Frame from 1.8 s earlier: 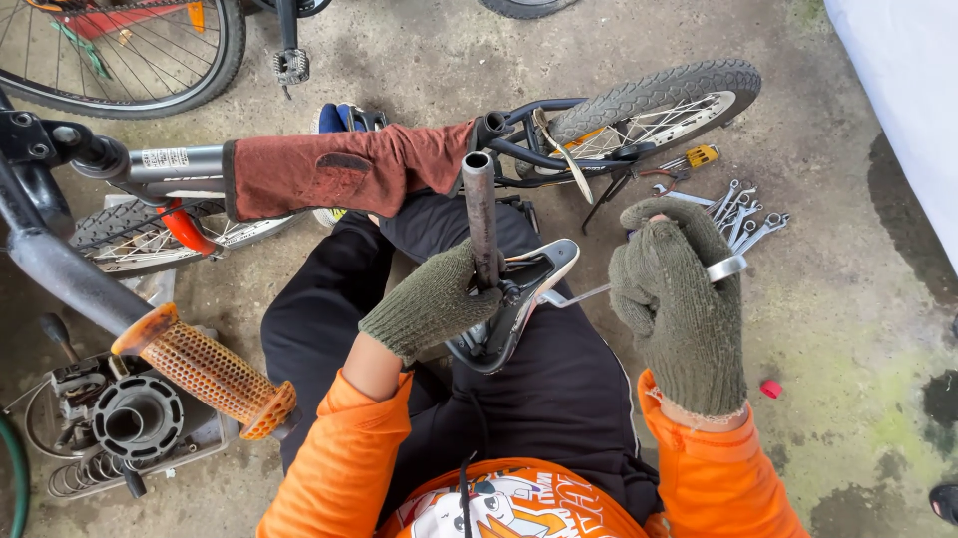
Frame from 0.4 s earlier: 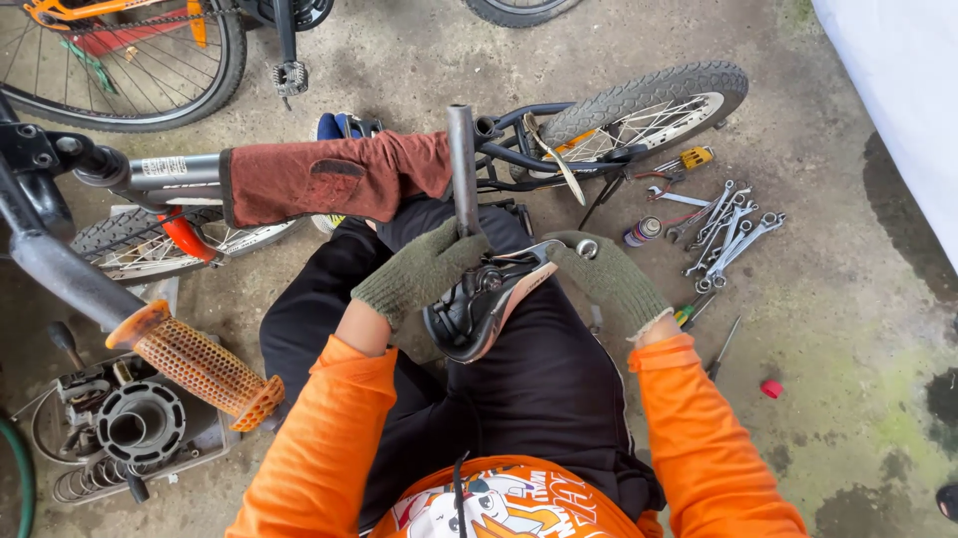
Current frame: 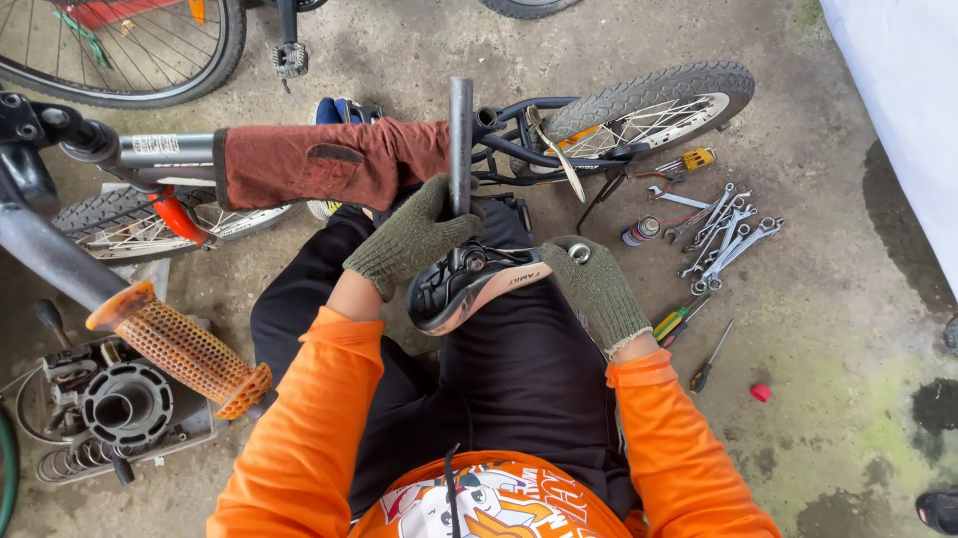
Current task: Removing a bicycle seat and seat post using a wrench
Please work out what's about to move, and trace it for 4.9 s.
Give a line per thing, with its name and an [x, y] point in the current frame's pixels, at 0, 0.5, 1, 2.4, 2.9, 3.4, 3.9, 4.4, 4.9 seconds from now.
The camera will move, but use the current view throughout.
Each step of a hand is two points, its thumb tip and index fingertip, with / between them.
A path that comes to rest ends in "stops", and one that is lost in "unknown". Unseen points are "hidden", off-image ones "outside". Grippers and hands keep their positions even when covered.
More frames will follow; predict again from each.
bicycle saddle with metal seat post: [470, 269] [465, 271] [469, 270] [482, 270] [485, 272] [486, 270] [488, 270] [496, 274] [496, 273]
silver offset ring wrench: [582, 260] [580, 265] [582, 265] [615, 249] [597, 256] [594, 272] [596, 279] [607, 294] [715, 257]
left hand: [476, 230]/[469, 198] [474, 229]/[469, 194] [475, 228]/[465, 191] [489, 202]/[467, 185] [495, 208]/[491, 188] [494, 207]/[491, 183] [499, 208]/[495, 183] [511, 217]/[503, 195] [498, 227]/[495, 207]
right hand: [547, 245]/[548, 254] [550, 231]/[548, 257] [550, 257]/[550, 259] [574, 239]/[582, 218] [564, 252]/[573, 256] [549, 263]/[550, 256] [556, 260]/[552, 262] [573, 284]/[570, 263] [782, 227]/[770, 234]

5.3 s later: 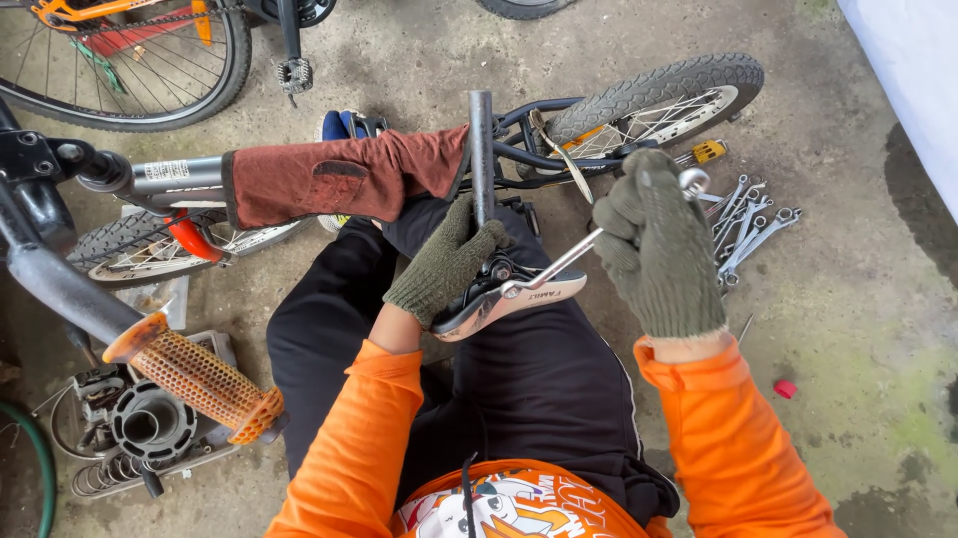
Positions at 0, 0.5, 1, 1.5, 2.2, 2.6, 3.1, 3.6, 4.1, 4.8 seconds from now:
bicycle saddle with metal seat post: [495, 281] [496, 287] [488, 305] [478, 318] [496, 290] [495, 290] [497, 291] [495, 291] [494, 288] [499, 297]
silver offset ring wrench: [599, 235] [531, 201] [413, 227] [385, 249] [511, 197] [587, 243] [592, 239] [555, 224] [592, 247] [544, 336]
left hand: [509, 223]/[495, 199] [509, 225]/[499, 199] [512, 229]/[501, 195] [515, 243]/[507, 204] [498, 239]/[498, 208] [509, 228]/[490, 201] [510, 227]/[494, 202] [507, 228]/[494, 211] [506, 223]/[498, 227] [516, 240]/[508, 227]
right hand: [654, 165]/[635, 167] [511, 104]/[513, 113] [360, 238]/[359, 201] [342, 269]/[354, 247] [493, 123]/[486, 117] [645, 197]/[645, 215] [656, 182]/[651, 204] [586, 149]/[578, 154] [658, 199]/[652, 212] [532, 360]/[533, 361]

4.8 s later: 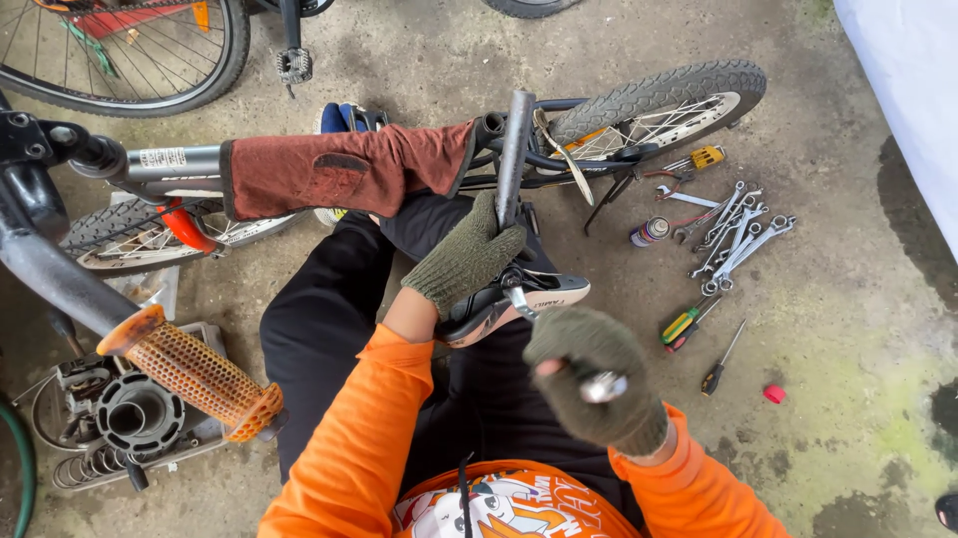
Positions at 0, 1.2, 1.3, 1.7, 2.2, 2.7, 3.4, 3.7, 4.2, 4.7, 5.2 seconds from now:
silver offset ring wrench: [551, 335] [700, 296] [661, 286] [594, 301] [590, 309] [657, 260] [600, 300] [600, 299] [658, 251] [558, 211] [497, 210]
left hand: [519, 236]/[511, 223] [501, 228]/[490, 218] [513, 226]/[499, 216] [517, 209]/[504, 213] [508, 194]/[505, 189] [495, 194]/[509, 187] [514, 222]/[498, 210] [512, 215]/[497, 204] [501, 230]/[491, 198] [516, 221]/[498, 207] [506, 207]/[499, 190]
right hand: [539, 359]/[540, 359] [716, 275]/[721, 272] [613, 268]/[608, 243] [544, 300]/[554, 269] [541, 307]/[546, 271] [593, 261]/[611, 214] [549, 309]/[555, 276] [551, 307]/[553, 277] [769, 165]/[695, 162] [653, 94]/[591, 127] [472, 105]/[459, 145]

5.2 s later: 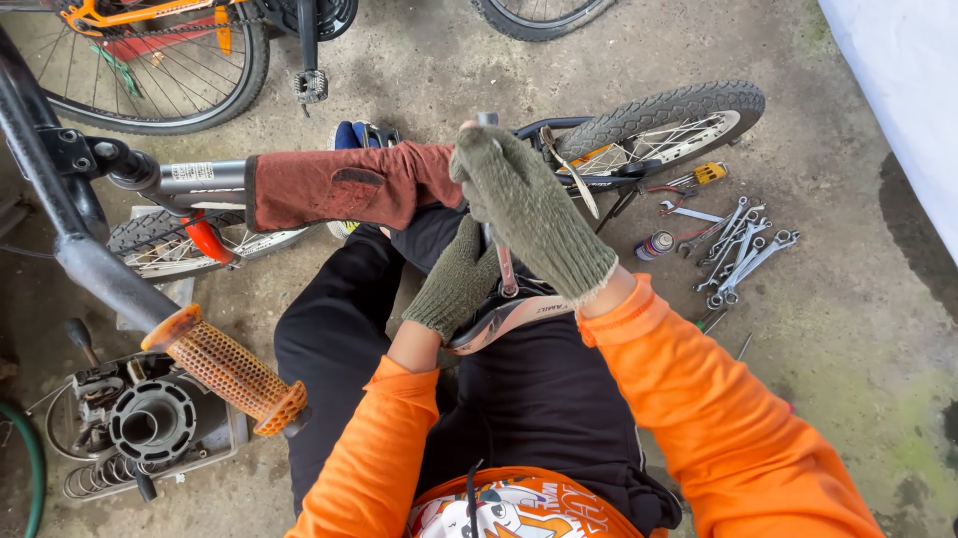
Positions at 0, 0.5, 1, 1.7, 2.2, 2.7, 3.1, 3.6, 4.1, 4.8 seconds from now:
silver offset ring wrench: [500, 232] [535, 214] [587, 254] [580, 231] [502, 239] [540, 220] [590, 266] [600, 240] [511, 229] [579, 238]
left hand: [508, 228]/[502, 211] [512, 251]/[502, 218] [517, 241]/[488, 213] [519, 232]/[484, 207] [520, 239]/[496, 209] [518, 246]/[494, 225] [519, 239]/[490, 220] [517, 240]/[490, 219] [515, 232]/[474, 213] [513, 239]/[480, 212]
right hand: [477, 134]/[464, 170] [582, 97]/[555, 139] [686, 205]/[658, 214] [701, 135]/[628, 184] [478, 183]/[456, 178] [602, 108]/[567, 157] [699, 230]/[667, 235] [715, 166]/[663, 194] [516, 133]/[504, 173] [679, 169]/[640, 187]

